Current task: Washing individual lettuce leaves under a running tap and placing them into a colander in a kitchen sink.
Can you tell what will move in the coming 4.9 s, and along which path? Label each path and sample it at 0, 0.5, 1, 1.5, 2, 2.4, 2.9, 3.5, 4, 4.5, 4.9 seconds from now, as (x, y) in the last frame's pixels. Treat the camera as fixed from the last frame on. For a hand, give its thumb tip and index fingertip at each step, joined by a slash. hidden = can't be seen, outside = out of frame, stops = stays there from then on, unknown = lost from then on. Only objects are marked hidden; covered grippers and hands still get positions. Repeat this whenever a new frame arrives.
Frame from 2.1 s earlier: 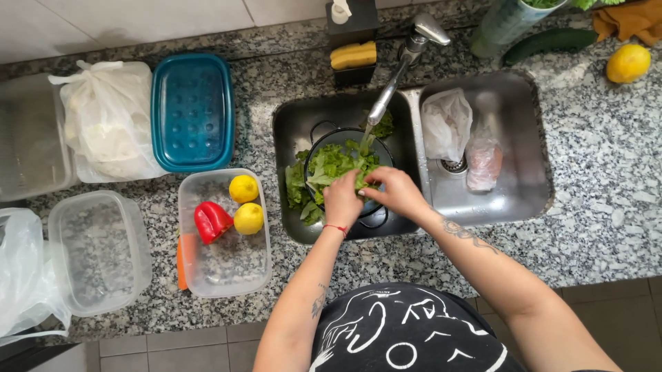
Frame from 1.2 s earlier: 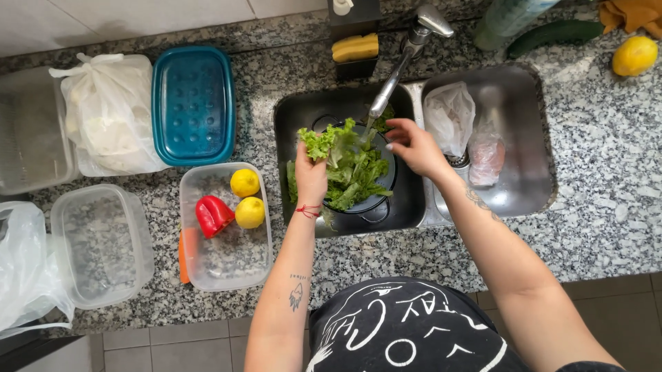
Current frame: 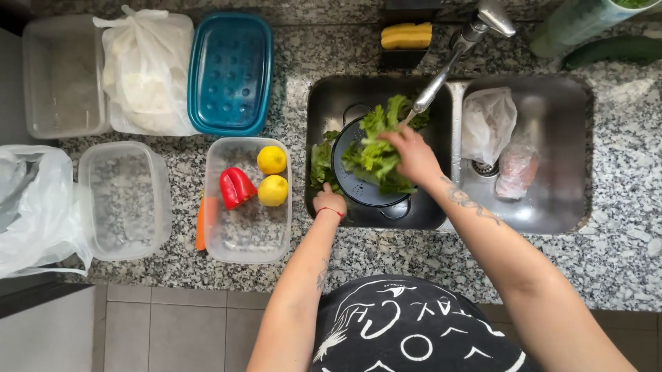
bunch of green lettuce leaves: (381, 150) (375, 161) (375, 156) (375, 156) (375, 156) (375, 156) (375, 156) (368, 161) (366, 161) (380, 182) (380, 182)
green lettuce leaf: hidden (333, 187) (372, 171) (370, 170) hidden hidden hidden hidden hidden hidden hidden
broad green lettuce leaf: hidden hidden hidden (322, 159) (321, 157) (329, 161) (366, 155) (364, 153) hidden hidden hidden
green lettuce leaf: hidden hidden hidden hidden hidden hidden hidden (327, 184) (323, 168) (355, 148) (369, 145)
left hand: (337, 203)/(334, 201) (344, 188)/(342, 182) (356, 174)/(359, 167) (352, 166)/(353, 156) (331, 191)/(323, 172) (336, 177)/(342, 165) (342, 176)/(340, 140) (311, 161)/(306, 137) (325, 180)/(317, 168) (342, 179)/(340, 156) (366, 163)/(338, 147)
right hand: (406, 165)/(381, 137) (396, 167)/(394, 155) (375, 165)/(377, 161) (383, 164)/(381, 157) (393, 135)/(389, 125) (386, 139)/(383, 132) (381, 152)/(374, 150) (381, 186)/(374, 157) (374, 183)/(362, 150) (366, 140)/(360, 137) (388, 143)/(381, 133)

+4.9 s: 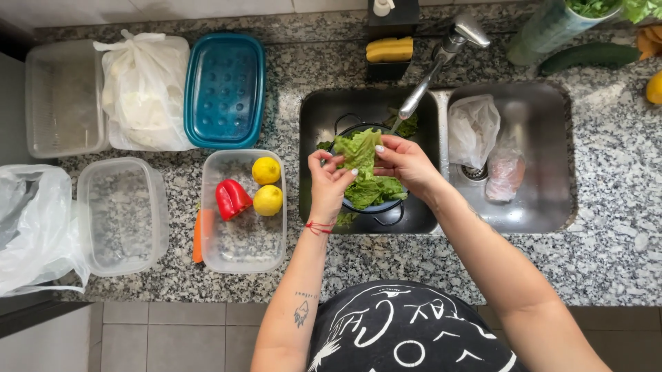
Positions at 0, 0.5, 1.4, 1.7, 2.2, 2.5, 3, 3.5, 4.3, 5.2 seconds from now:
bunch of green lettuce leaves: (373, 188) (373, 188) (373, 188) (373, 188) (373, 188) (373, 188) (361, 165) (362, 161) (361, 163) (357, 164)
green lettuce leaf: (358, 152) (360, 154) (373, 175) (376, 178) (369, 177) (371, 169) hidden hidden hidden hidden
small torn lettuce piece: hidden hidden hidden hidden (417, 121) (410, 120) (400, 118) (400, 118) hidden hidden
left hand: (357, 170)/(329, 156) (342, 180)/(334, 156) (335, 153)/(374, 172) (371, 190)/(375, 181) (350, 163)/(362, 167) (345, 151)/(364, 152) (339, 170)/(335, 155) (328, 180)/(324, 160) (331, 179)/(332, 162) (366, 198)/(373, 194)
right hand: (377, 150)/(370, 141) (382, 151)/(376, 143) (377, 159)/(378, 154) (376, 182)/(360, 158) (426, 119)/(424, 112) (386, 139)/(378, 133) (369, 200)/(357, 151) (377, 167)/(370, 146) (397, 153)/(394, 143) (374, 158)/(375, 138)

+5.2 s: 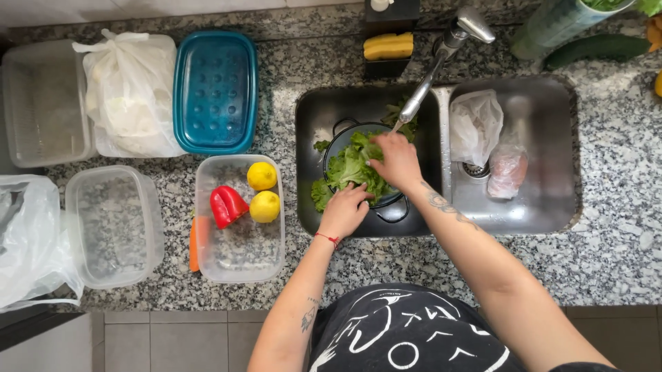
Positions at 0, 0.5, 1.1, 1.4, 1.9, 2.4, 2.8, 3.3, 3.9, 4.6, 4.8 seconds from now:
bunch of green lettuce leaves: (356, 168) (366, 166) (366, 166) (369, 166) (372, 164) (375, 171) (371, 170) (361, 161) (363, 161) (372, 168) (371, 168)
left hand: (365, 203)/(373, 198) (333, 191)/(323, 176) (347, 159)/(333, 153) (347, 156)/(346, 153) (378, 144)/(380, 139) (393, 145)/(383, 126) (367, 136)/(366, 141) (348, 189)/(349, 181) (379, 184)/(389, 148) (380, 164)/(378, 158) (362, 151)/(360, 148)
right hand: (373, 162)/(374, 142) (410, 176)/(418, 159) (406, 158)/(407, 134) (460, 90)/(470, 74) (495, 34)/(492, 18) (394, 139)/(395, 135) (416, 113)/(412, 107) (374, 182)/(378, 177) (399, 169)/(396, 168) (392, 152)/(386, 146) (414, 120)/(414, 113)

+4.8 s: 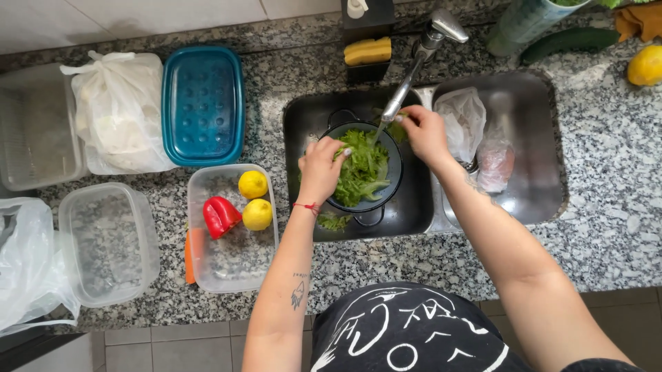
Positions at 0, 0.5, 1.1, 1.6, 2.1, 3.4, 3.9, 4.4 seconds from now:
bunch of green lettuce leaves: (358, 167) (348, 168) (367, 160) (367, 164) (366, 162) (363, 150) (358, 161) (360, 155)
left hand: (348, 151)/(346, 149) (316, 146)/(319, 143) (372, 154)/(370, 122) (372, 146)/(368, 138) (357, 137)/(365, 141) (341, 146)/(355, 149) (332, 148)/(335, 134) (345, 172)/(342, 171)
right hand: (397, 118)/(397, 111) (357, 145)/(351, 136) (379, 132)/(379, 132) (379, 133)/(380, 135) (384, 127)/(383, 130) (392, 124)/(391, 122) (367, 123)/(365, 122) (379, 135)/(381, 126)

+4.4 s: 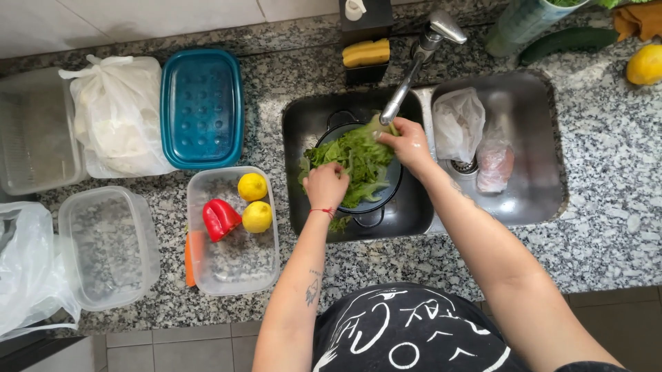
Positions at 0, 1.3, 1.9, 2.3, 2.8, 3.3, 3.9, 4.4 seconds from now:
left hand: (345, 174)/(341, 173) (335, 177)/(334, 167) (335, 174)/(334, 169) (339, 147)/(342, 140) (349, 147)/(348, 137) (365, 177)/(373, 168) (319, 159)/(323, 145) (383, 207)/(394, 191)
right hand: (379, 137)/(381, 128) (365, 134)/(366, 126) (375, 152)/(381, 142) (382, 137)/(385, 132) (389, 131)/(393, 130) (371, 135)/(370, 135) (385, 135)/(382, 128) (382, 130)/(384, 120)

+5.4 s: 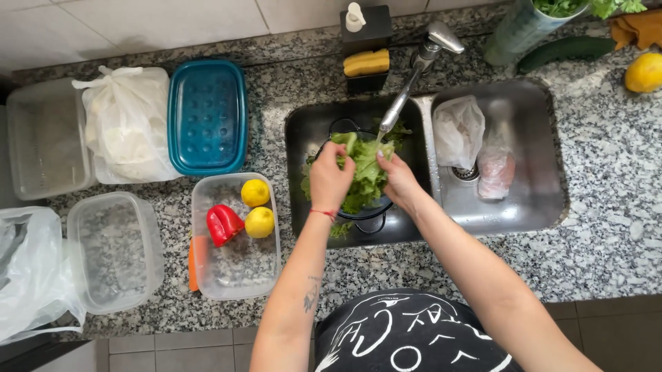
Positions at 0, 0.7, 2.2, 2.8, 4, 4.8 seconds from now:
bunch of green lettuce leaves: (364, 165) (362, 153) (390, 136) (405, 157) (416, 138) (355, 157)
left hand: (345, 159)/(345, 156) (335, 179)/(336, 167) (348, 212)/(356, 205) (358, 163)/(351, 162) (369, 163)/(357, 160) (332, 158)/(326, 134)
right hand: (378, 153)/(376, 149) (364, 144)/(370, 127) (399, 124)/(410, 111) (420, 144)/(421, 136) (417, 132)/(431, 118) (367, 147)/(374, 135)

